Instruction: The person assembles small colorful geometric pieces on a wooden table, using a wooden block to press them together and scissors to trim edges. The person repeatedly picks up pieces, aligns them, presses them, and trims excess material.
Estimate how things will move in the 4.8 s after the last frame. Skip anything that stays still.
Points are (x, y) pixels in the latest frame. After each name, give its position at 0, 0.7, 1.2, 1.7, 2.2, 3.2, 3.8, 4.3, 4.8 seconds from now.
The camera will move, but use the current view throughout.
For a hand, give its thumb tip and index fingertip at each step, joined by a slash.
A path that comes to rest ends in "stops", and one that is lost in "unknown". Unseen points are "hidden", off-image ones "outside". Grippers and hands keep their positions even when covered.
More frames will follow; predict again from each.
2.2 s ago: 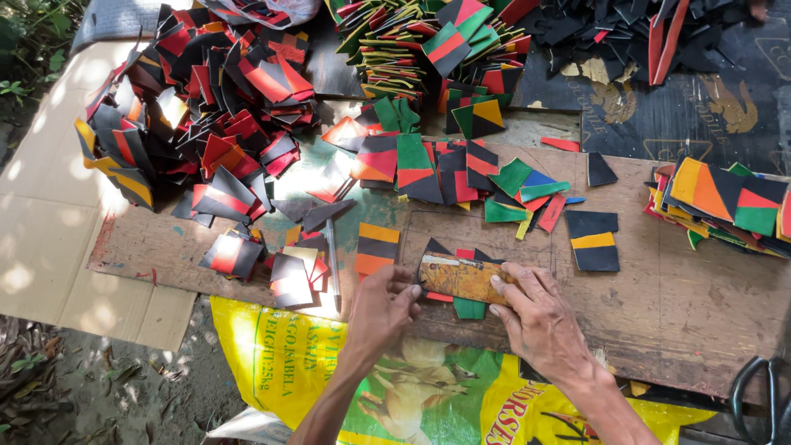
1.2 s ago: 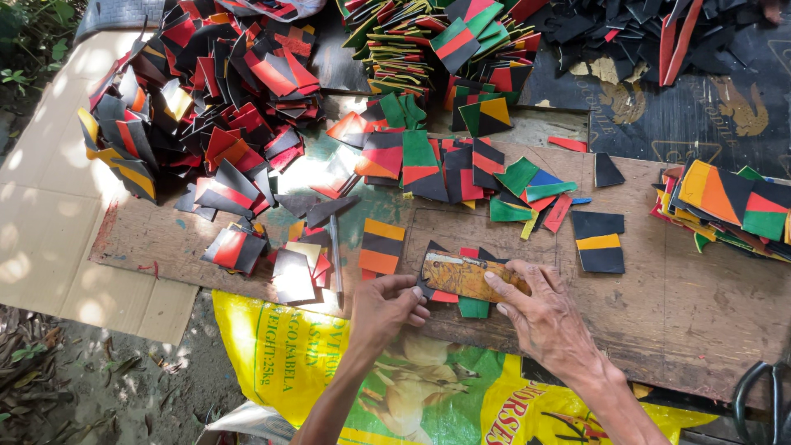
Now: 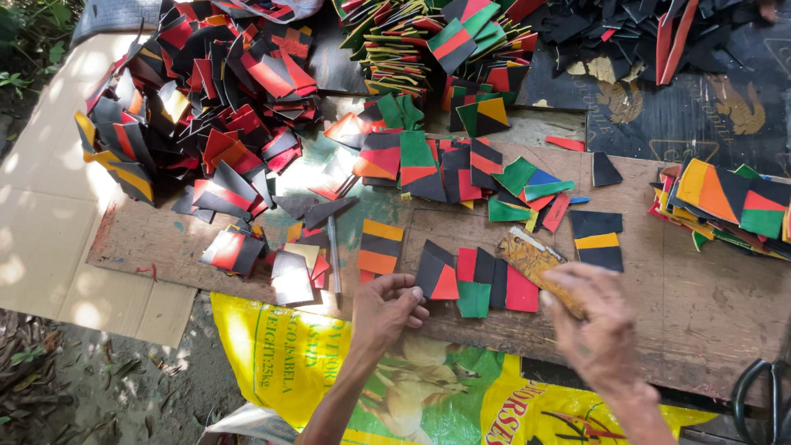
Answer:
worn orange-brown wooden block: (541, 271) (552, 271) (552, 271) (552, 271) (552, 271) (552, 271) (552, 271) (545, 267) (571, 271)
black piece with red triangle: (438, 271) (439, 268) (435, 267) (417, 269) (438, 269) (436, 269) (437, 268) (447, 252) (447, 252)
red, green and black patchwork strip: (494, 283) (494, 283) (494, 283) (473, 270) (473, 266) (471, 268) (473, 267) (493, 289) (493, 289)
right hand: (540, 302)/(543, 274) (478, 304)/(458, 275) (477, 305)/(460, 275) (468, 320)/(473, 276) (471, 314)/(475, 272) (471, 302)/(466, 270) (470, 304)/(465, 271) (536, 296)/(539, 265) (591, 319)/(618, 270)

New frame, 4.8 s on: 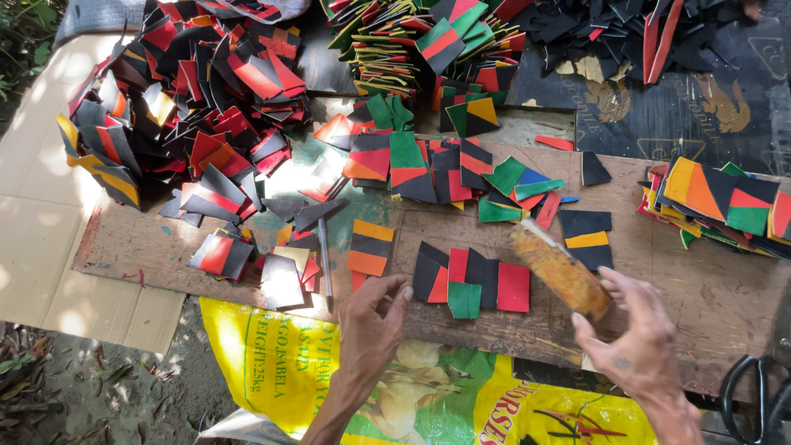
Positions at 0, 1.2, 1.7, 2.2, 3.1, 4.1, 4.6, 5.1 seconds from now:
worn orange-brown wooden block: (561, 271) (475, 282) stops
left hand: (408, 290)/(401, 278) (423, 272)/(422, 256) (428, 273)/(426, 257) (404, 264)/(398, 249) (416, 274)/(419, 248) (417, 275)/(416, 247) (416, 278)/(415, 249) (403, 296)/(406, 272)
right hand: (582, 319)/(608, 269) (541, 303)/(543, 283) (535, 302)/(533, 287) (525, 303)/(523, 285) (540, 301)/(528, 284) (511, 309)/(487, 277) (481, 321)/(465, 278) (491, 324)/(458, 277)

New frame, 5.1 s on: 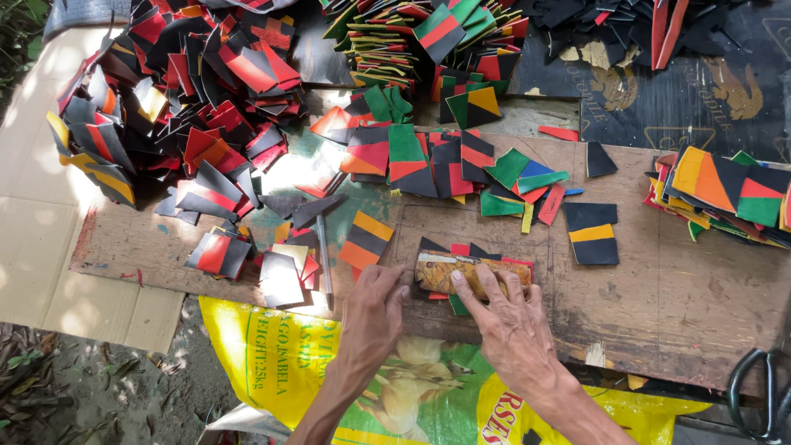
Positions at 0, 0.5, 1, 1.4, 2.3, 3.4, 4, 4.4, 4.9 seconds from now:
worn orange-brown wooden block: (472, 276) (472, 276) (474, 276) (472, 275) (536, 237) stops
gray ballpoint pen: (325, 258) (325, 258) (325, 258) (325, 258) (325, 258) (326, 252) (333, 285) (411, 254) (442, 252)
left hand: (402, 293)/(405, 269) (411, 305)/(423, 283) (423, 299)/(432, 281) (444, 343)/(457, 312) (443, 339)/(454, 313) (337, 279)/(323, 269) (361, 318)/(360, 306) (434, 267)/(432, 262) (452, 277)/(446, 270)
right hand: (492, 321)/(459, 274) (468, 330)/(456, 273) (488, 302)/(472, 271) (481, 299)/(468, 256) (467, 296)/(458, 265) (462, 303)/(460, 264) stops

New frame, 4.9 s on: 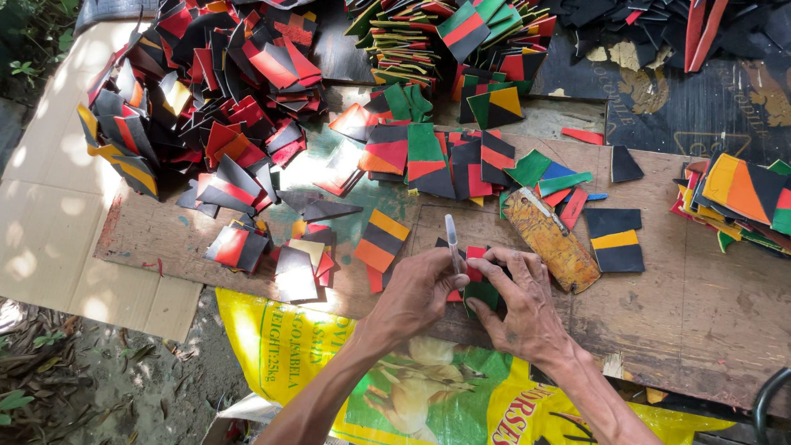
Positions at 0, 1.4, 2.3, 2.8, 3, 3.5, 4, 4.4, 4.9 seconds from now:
black piece with red triangle: (447, 267) (447, 267) (443, 299) (424, 304) (432, 310) (432, 322) (427, 316) (424, 326) (421, 338)
gray ballpoint pen: (455, 253) (446, 231) (360, 231) stops
large black-handled scissors: (774, 396) (774, 396) (774, 396) outside outside outside (728, 441) (557, 385) (527, 375)
left hand: (465, 279)/(459, 272) (463, 237)/(455, 227) (441, 265)/(432, 243) (421, 266)/(415, 253) (435, 278)/(437, 260) (457, 301)/(453, 269) (466, 296)/(464, 263) (481, 305)/(474, 267) (488, 318)/(482, 278)
right hand: (475, 307)/(473, 262) (475, 307)/(474, 261) (471, 308)/(481, 273) (703, 371)/(720, 360) (741, 418)/(758, 416) (780, 353)/outside (645, 430)/(665, 426) (520, 430)/(539, 403) (495, 419)/(512, 405)

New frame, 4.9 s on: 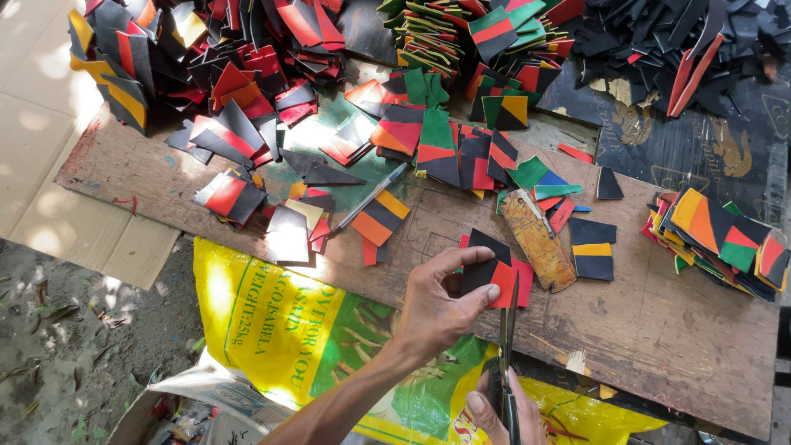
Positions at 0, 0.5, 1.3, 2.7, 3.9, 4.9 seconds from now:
black piece with red triangle: (489, 268) (489, 269) (488, 269) (499, 296) (492, 261) (456, 244)
red, green and black patchwork strip: (519, 281) (519, 281) (519, 281) (519, 281) (519, 281) (523, 248)
large black-handled scissors: (506, 358) (506, 357) (507, 358) (512, 362) (603, 369) (650, 323)
left hand: (494, 291)/(491, 256) (496, 291)/(492, 257) (496, 293)/(493, 250) (505, 317)/(504, 277) (465, 271)/(480, 241) (427, 263)/(441, 233)
right hand: (472, 397)/(483, 389) (476, 387)/(484, 395) (494, 399)/(489, 402) (493, 386)/(488, 394) (580, 399)/(596, 405) (489, 282)/(487, 262)

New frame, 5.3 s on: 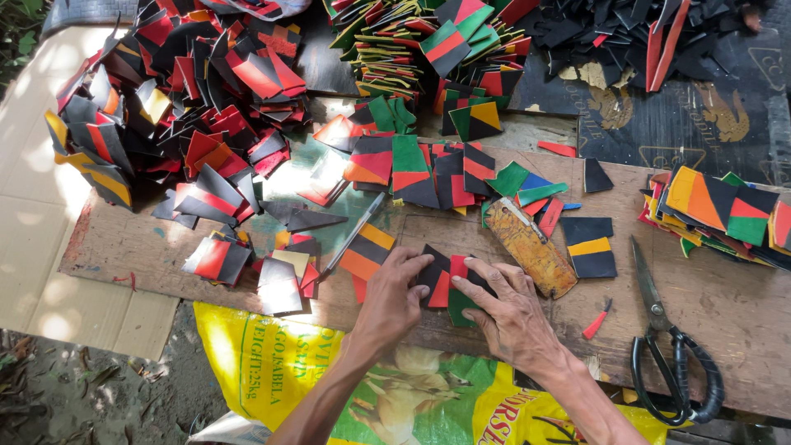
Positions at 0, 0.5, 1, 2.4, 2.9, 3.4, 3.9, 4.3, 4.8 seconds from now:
worn orange-brown wooden block: (530, 247) (531, 248) (558, 249) (473, 288) stops
black piece with red triangle: (433, 276) (439, 276) (447, 255) stops
red, green and black patchwork strip: (475, 284) (500, 298) stops
left hand: (419, 291)/(429, 258) (426, 285)/(423, 246) (407, 263)/(399, 239) (432, 278)/(424, 258) (411, 274)/(408, 249) (410, 273)/(408, 252) (409, 272)/(409, 252) (407, 269)/(414, 256) (416, 257)/(421, 255)
right hand: (474, 316)/(457, 278) (540, 281)/(553, 241) (584, 264)/(587, 240) (527, 308)/(527, 291) (525, 309)/(525, 291) (525, 311)/(524, 290) (525, 309)/(524, 290) (526, 320)/(510, 290) (523, 320)/(511, 287)

